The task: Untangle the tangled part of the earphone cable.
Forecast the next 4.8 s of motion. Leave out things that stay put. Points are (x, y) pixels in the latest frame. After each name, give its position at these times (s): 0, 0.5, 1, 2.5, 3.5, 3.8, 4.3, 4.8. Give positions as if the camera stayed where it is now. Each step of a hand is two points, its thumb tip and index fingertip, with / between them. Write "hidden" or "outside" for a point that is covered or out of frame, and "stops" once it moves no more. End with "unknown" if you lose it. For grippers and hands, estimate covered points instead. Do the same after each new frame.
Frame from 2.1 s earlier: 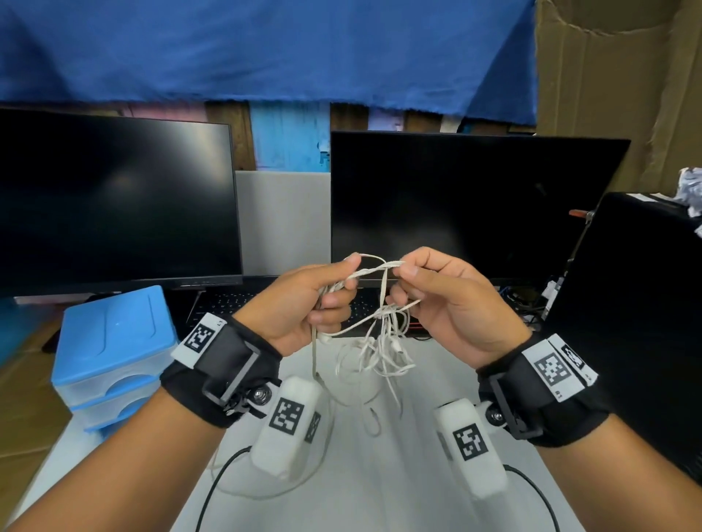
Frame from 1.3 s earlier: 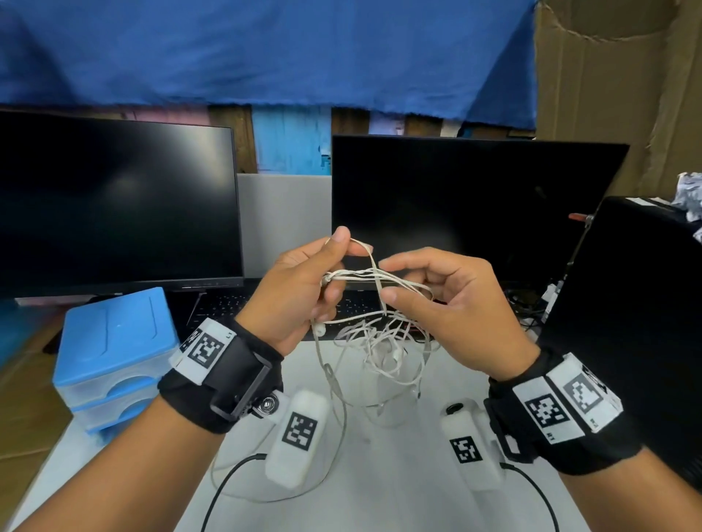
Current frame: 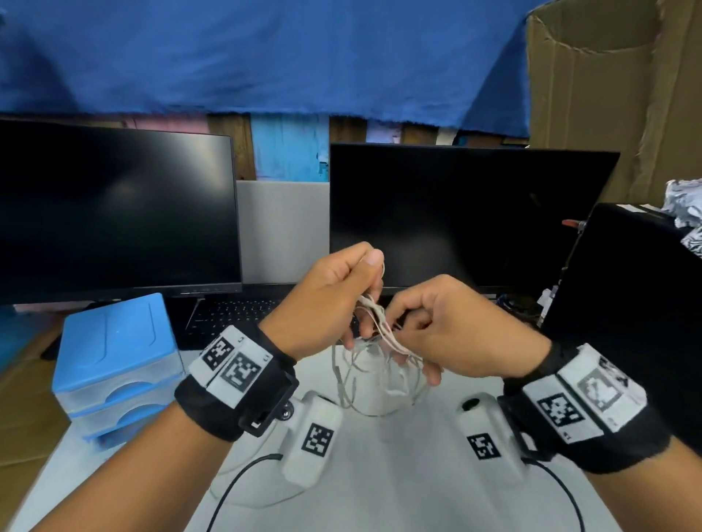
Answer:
tangled white earphones: (382, 340) (376, 342) (386, 328) (392, 313) (400, 319) (383, 300) (383, 324) (376, 334)
left hand: (380, 254)/(374, 292) (358, 249)/(380, 278) (387, 288)/(386, 298) (382, 295)/(352, 287) (378, 287)/(339, 304) (355, 302)/(346, 336) (344, 285)/(361, 290) (384, 253)/(382, 237)
right hand: (386, 336)/(386, 344) (373, 298)/(380, 318) (400, 272)/(400, 288) (398, 241)/(393, 249) (399, 255)/(395, 256) (494, 165)/(490, 162) (410, 199)/(405, 201) (372, 210)/(361, 211)

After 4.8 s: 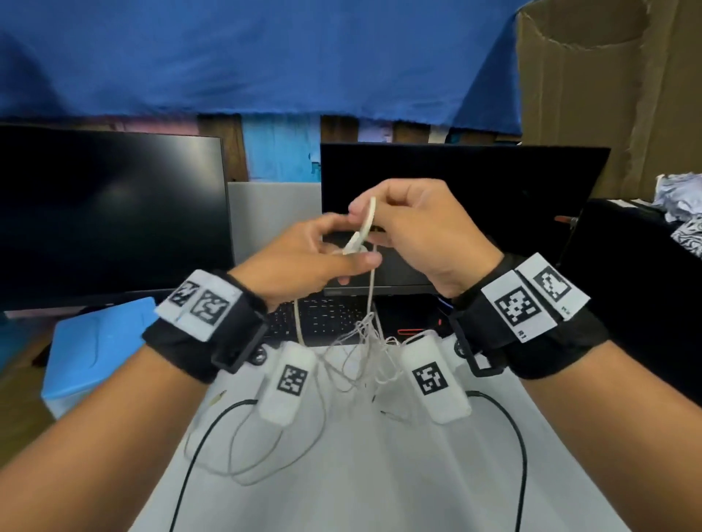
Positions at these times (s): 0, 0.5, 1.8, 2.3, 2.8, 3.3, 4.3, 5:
tangled white earphones: (367, 335) (334, 358) (299, 278) (390, 335) (405, 315) (398, 336) (386, 317) (390, 325)
left hand: (374, 253)/(373, 236) (318, 207)/(338, 233) (326, 177)/(340, 201) (257, 220)/(264, 241) (251, 294)/(255, 292) (365, 338)/(369, 298) (382, 286)/(403, 285) (389, 290)/(392, 298)
right hand: (361, 209)/(350, 211) (346, 326)/(348, 329) (308, 340)/(296, 288) (384, 314)/(388, 329) (440, 285)/(435, 296) (411, 291)/(408, 303) (397, 301)/(393, 307) (385, 308)/(383, 303)

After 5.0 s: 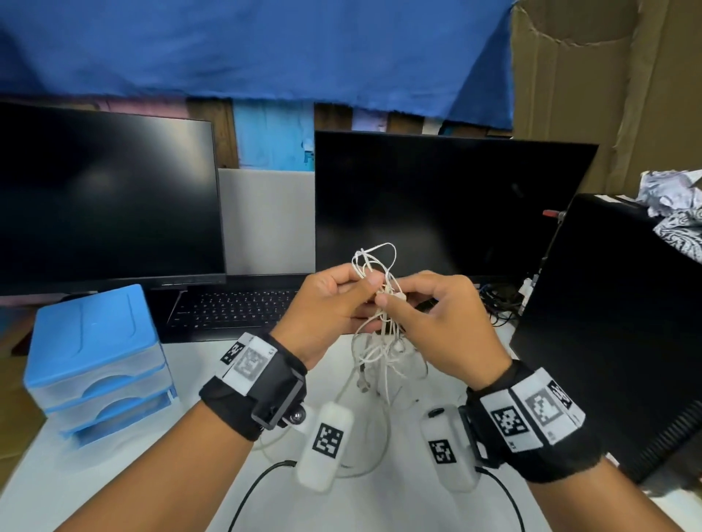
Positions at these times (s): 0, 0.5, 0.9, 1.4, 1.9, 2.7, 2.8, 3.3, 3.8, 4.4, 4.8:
tangled white earphones: (384, 313) (390, 310) (389, 309) (389, 313) (387, 321) (389, 328) (387, 341) (370, 338) (359, 325) (333, 362) (347, 378)
left hand: (383, 278)/(386, 286) (382, 310)/(383, 290) (389, 299)/(384, 293) (379, 303)/(380, 283) (375, 286)/(384, 275) (392, 278)/(396, 293) (398, 278)/(398, 294) (375, 279)/(379, 298) (361, 262)/(367, 285) (347, 272)/(353, 292) (336, 304)/(341, 322)
right hand: (379, 296)/(377, 291) (392, 306)/(401, 305) (411, 287)/(406, 303) (422, 293)/(421, 295) (388, 305)/(392, 300) (395, 312)/(399, 302) (388, 306)/(396, 298) (438, 277)/(439, 278) (443, 229)/(439, 239) (365, 308)/(380, 353) (343, 334)/(348, 344)

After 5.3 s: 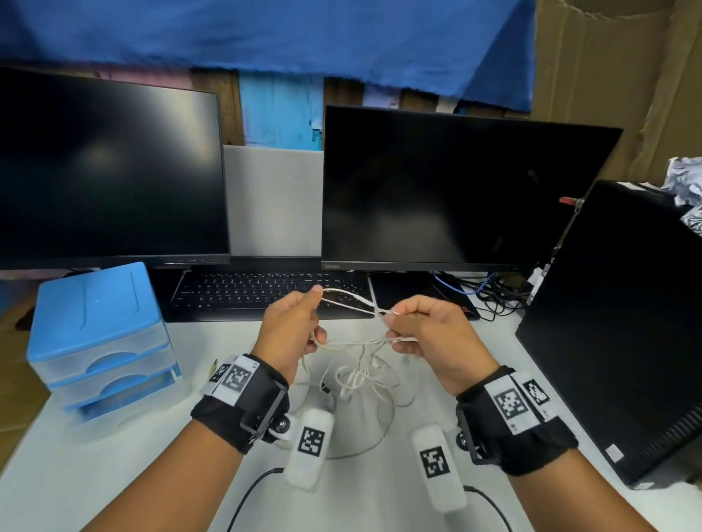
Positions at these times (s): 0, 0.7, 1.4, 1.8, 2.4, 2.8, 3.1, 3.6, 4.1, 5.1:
tangled white earphones: (360, 364) (377, 353) (382, 374) (355, 350) (369, 356) (357, 319) (400, 261) (391, 288) (394, 287) (368, 303)
left hand: (322, 287)/(312, 310) (330, 307)/(322, 340) (354, 309)/(360, 345) (308, 254)/(315, 288) (380, 261)/(394, 272) (324, 270)/(338, 271) (288, 232)/(293, 224) (262, 198)/(284, 246) (283, 202)/(314, 235) (363, 273)/(351, 295)
right hand: (386, 317)/(392, 320) (420, 303)/(413, 301) (434, 242)/(418, 238) (501, 287)/(487, 270) (393, 300)/(405, 266) (434, 173)/(428, 207) (474, 137)/(502, 184) (468, 154)/(472, 205) (502, 134)/(496, 176) (445, 292)/(467, 306)

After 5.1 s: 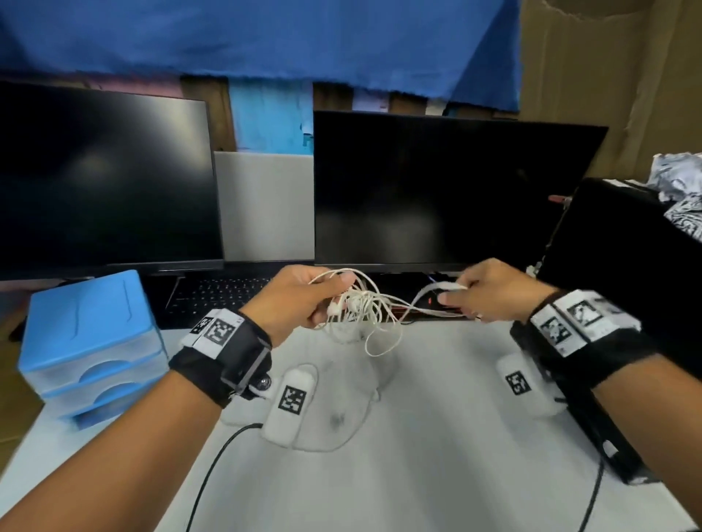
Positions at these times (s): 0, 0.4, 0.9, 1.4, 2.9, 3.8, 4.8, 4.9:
tangled white earphones: (360, 305) (350, 331) (346, 376) (338, 384) (323, 343) (395, 331) (434, 237) (427, 259)
left hand: (353, 275)/(341, 297) (350, 294)/(351, 325) (333, 338)/(338, 351) (335, 356)/(333, 354) (298, 236)/(301, 283) (238, 172)/(257, 188) (310, 221)/(291, 249) (309, 205)/(292, 234)
right hand: (436, 292)/(459, 306) (345, 336)/(345, 323) (358, 363)/(350, 356) (348, 367)/(346, 361) (320, 323)/(323, 329) (425, 343)/(409, 343) (466, 149)/(484, 192) (457, 162)/(463, 201)

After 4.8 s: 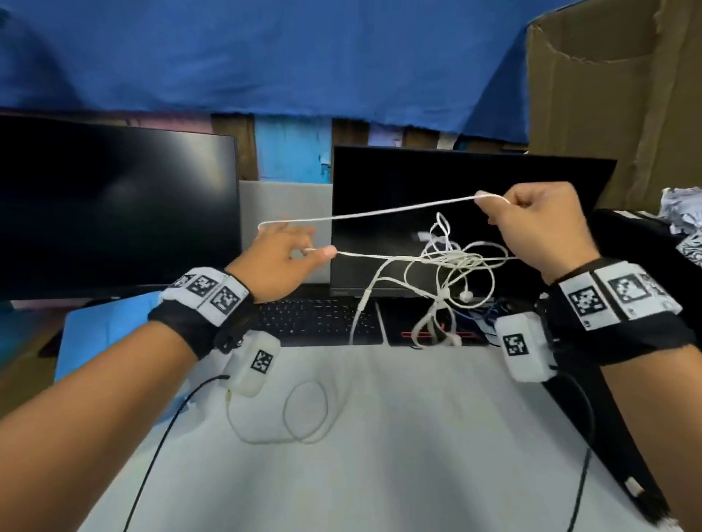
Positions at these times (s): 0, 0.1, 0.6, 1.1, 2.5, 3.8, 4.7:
tangled white earphones: (450, 267) (443, 288) (413, 295) (392, 371) (356, 423) (385, 426) (363, 370)
left hand: (331, 250)/(312, 275) (330, 234)/(314, 262) (316, 210)/(308, 226) (330, 299)/(312, 313) (335, 384)/(336, 393) (375, 429)/(379, 425) (355, 331)/(342, 337)
right hand: (480, 185)/(497, 224) (471, 196)/(477, 233) (477, 231)/(473, 250) (453, 287)/(450, 299) (346, 391)/(342, 387) (395, 387)/(384, 386) (382, 358)/(380, 350)

